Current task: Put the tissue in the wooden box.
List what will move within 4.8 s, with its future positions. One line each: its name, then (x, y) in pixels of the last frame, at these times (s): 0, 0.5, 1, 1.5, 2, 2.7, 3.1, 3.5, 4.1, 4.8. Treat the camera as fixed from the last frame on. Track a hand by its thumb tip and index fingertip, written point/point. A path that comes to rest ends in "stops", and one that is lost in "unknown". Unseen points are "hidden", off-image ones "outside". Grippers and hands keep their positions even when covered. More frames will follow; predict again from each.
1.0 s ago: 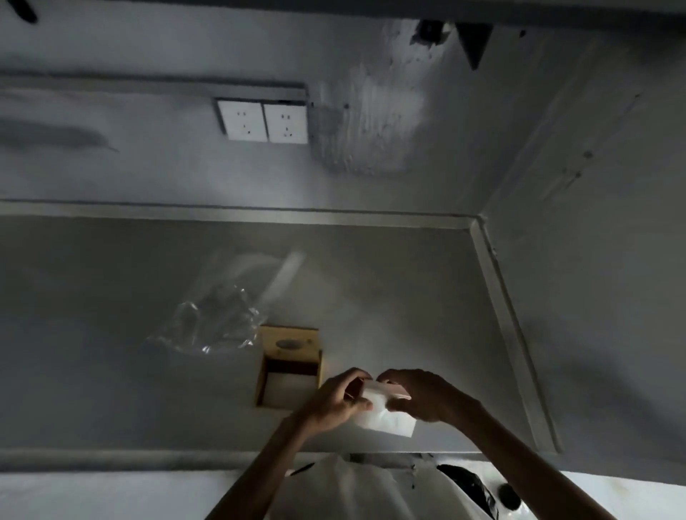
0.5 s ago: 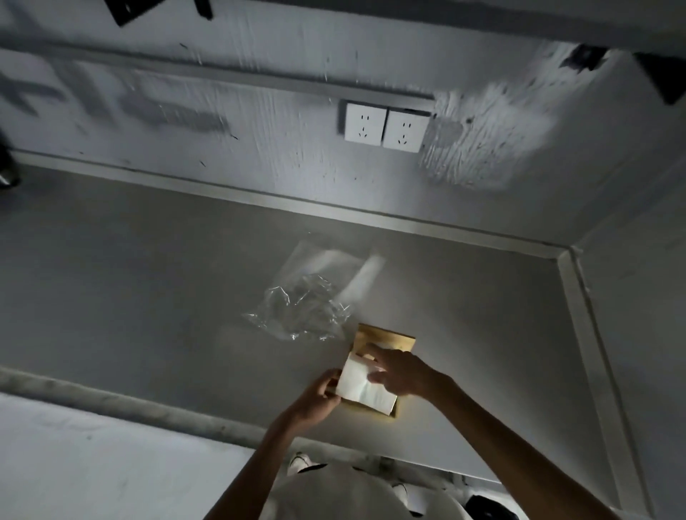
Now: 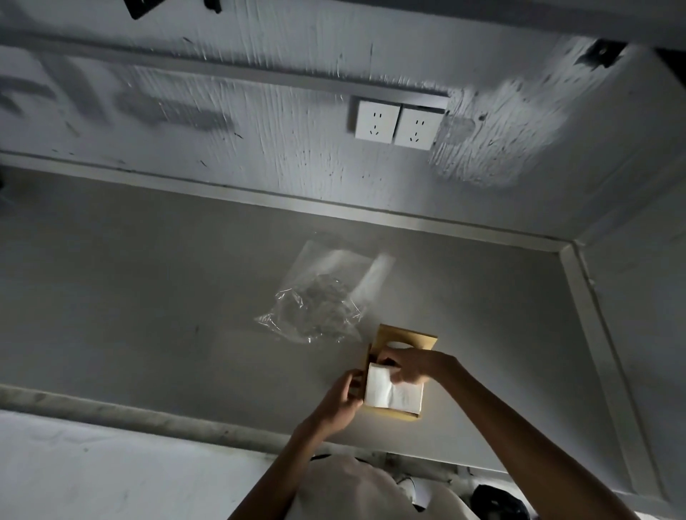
wooden tissue box: (399, 373) (397, 375) (395, 374) (396, 376) (396, 376) (396, 376) (396, 384) (390, 381) (416, 370) (450, 363)
left hand: (360, 401)/(365, 378) (361, 399)/(361, 373) (357, 399)/(357, 374) (367, 388)/(379, 359) (367, 383)/(371, 356) (368, 368)/(363, 348) (383, 337)/(380, 338) (373, 394)/(366, 368) (410, 378)/(408, 366) (363, 322)/(369, 322)
right hand: (395, 378)/(382, 361) (388, 380)/(379, 368) (385, 388)/(381, 372) (406, 392)/(402, 378) (416, 401)/(416, 366) (435, 385)/(432, 365) (452, 352)/(425, 366) (418, 405)/(432, 386) (445, 382)/(435, 372) (456, 345)/(452, 331)

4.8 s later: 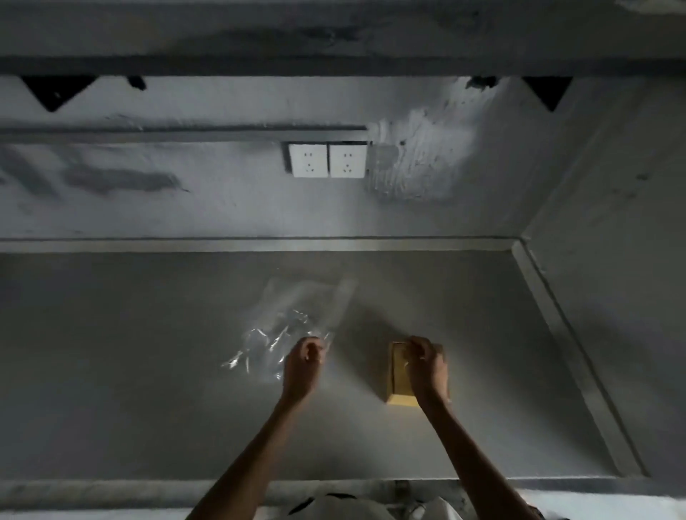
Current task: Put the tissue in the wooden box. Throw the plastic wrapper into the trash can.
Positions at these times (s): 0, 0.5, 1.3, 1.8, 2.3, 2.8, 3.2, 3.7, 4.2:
clear plastic wrapper: (292, 328) (290, 334) outside outside outside outside outside outside hidden
left hand: (318, 350)/(325, 349) (244, 370)/(243, 365) outside outside outside outside outside outside/(539, 518) outside
right hand: (410, 355)/(405, 343) (310, 369)/(316, 365) outside outside outside outside outside outside outside

